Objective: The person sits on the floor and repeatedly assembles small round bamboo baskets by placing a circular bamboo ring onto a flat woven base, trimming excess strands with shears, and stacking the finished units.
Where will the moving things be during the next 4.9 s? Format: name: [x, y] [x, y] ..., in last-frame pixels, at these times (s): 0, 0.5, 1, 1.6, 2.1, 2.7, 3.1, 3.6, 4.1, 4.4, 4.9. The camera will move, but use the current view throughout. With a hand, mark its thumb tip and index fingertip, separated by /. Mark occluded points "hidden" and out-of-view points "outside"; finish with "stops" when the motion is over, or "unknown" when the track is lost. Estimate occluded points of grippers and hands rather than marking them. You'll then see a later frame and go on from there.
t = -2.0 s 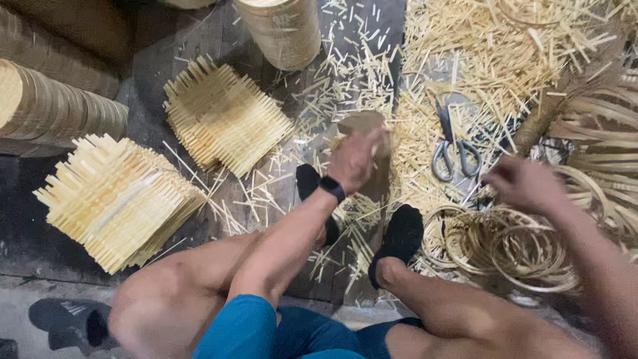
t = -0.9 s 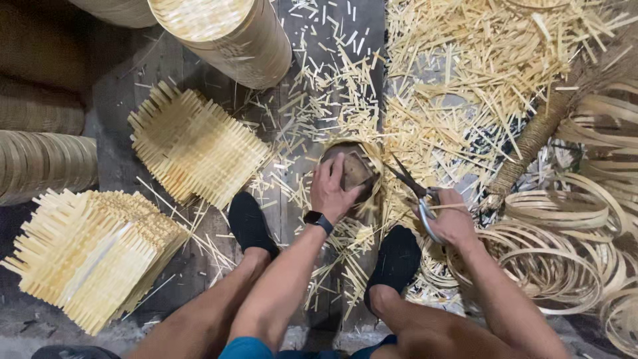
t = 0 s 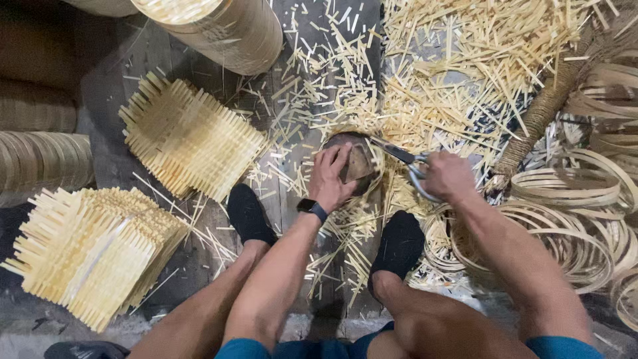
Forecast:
large metal shears: [411, 161] [408, 155] [399, 153] [405, 150] [401, 149] [406, 149] [408, 149] [402, 149] [446, 160] [457, 182] [434, 123]
left hand: [354, 184]/[349, 144] [363, 174]/[319, 140] [358, 190]/[348, 141] [360, 176]/[325, 137] [351, 192]/[346, 143] [358, 187]/[339, 136] [362, 188]/[338, 136] [360, 190]/[356, 143] [361, 174]/[339, 133] [357, 172]/[331, 138] [328, 145]/[327, 142]
right hand: [414, 176]/[431, 169] [412, 170]/[428, 163] [412, 163]/[432, 158] [413, 162]/[431, 160] [407, 162]/[430, 156] [415, 158]/[431, 156] [408, 166]/[438, 163] [405, 166]/[426, 150] [443, 170]/[457, 172] [442, 188]/[455, 192] [426, 157]/[439, 146]

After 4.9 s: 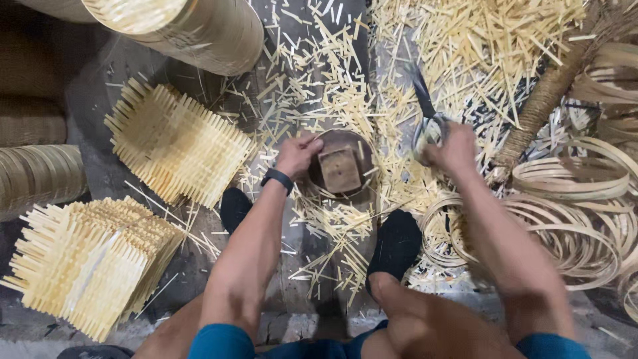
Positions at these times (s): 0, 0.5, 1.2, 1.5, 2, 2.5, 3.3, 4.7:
round wooden mold with block handle: [339, 166] [353, 173] [355, 177] [354, 174] [361, 186] [368, 187] [424, 188] [406, 183]
small round bamboo basket: [339, 165] [353, 172] [356, 176] [355, 174] [357, 178] [359, 171] [340, 156] outside
left hand: [321, 142]/[321, 138] [344, 150]/[340, 140] [330, 179]/[324, 178] [333, 189]/[340, 192] [338, 194]/[336, 185] [347, 169]/[348, 160] [326, 196]/[329, 186] [177, 29]/outside
right hand: [424, 149]/[437, 137] [375, 158]/[381, 153] [385, 180]/[388, 186] [382, 190]/[380, 194] [392, 185]/[396, 177] [373, 185]/[383, 181] [447, 182]/[447, 183] [428, 177]/[424, 168]

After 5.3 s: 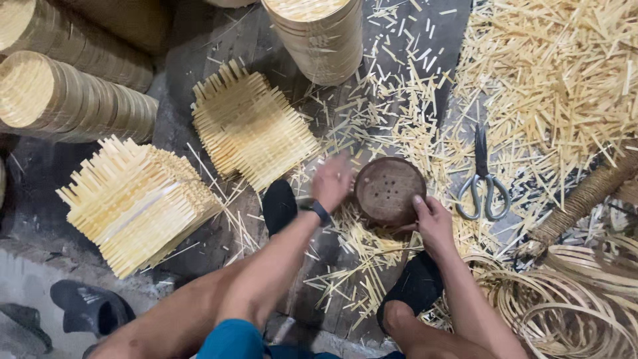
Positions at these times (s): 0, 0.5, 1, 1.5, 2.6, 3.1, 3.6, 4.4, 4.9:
small round bamboo basket: [307, 4] [307, 4] outside outside stops
flat woven bamboo mat: [254, 125] [254, 125] [254, 125] [254, 125] [394, 196] stops
bamboo ring: hidden hidden hidden hidden hidden hidden hidden [575, 251] [470, 222]
left hand: [350, 170]/[346, 150] [246, 34]/[221, 19] outside outside [376, 239]/[386, 225] [353, 192]/[349, 183] [339, 179]/[317, 165] [323, 175]/[310, 162] [425, 166]/[436, 166]
right hand: [418, 198]/[412, 201] [440, 158]/[440, 148] outside outside [421, 200]/[425, 191] [416, 201]/[429, 198] outside [582, 262]/[573, 261] [479, 265]/[474, 253]

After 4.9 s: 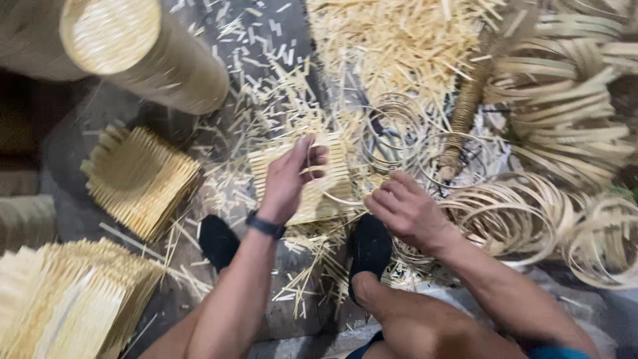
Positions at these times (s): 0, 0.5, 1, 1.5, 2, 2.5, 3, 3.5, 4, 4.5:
bamboo ring: [357, 175] [332, 212] [336, 238] [325, 212] [305, 208] [308, 189] [307, 185] [307, 188] [308, 188] [312, 181]
left hand: [300, 147]/[314, 142] [257, 178]/[278, 178] [281, 163]/[307, 202] [282, 172]/[293, 186] [259, 167]/[257, 189] [278, 192]/[273, 186] [275, 186]/[271, 183] [277, 190]/[270, 186] [279, 191]/[272, 188] [299, 148]/[299, 145]
right hand: [380, 207]/[371, 198] [344, 159]/[342, 159] [301, 198]/[297, 188] [349, 156]/[347, 178] [333, 151]/[345, 183] [334, 175]/[338, 168] [334, 173]/[336, 168] [336, 175]/[341, 170] [333, 178]/[338, 171] [318, 209]/[318, 219]

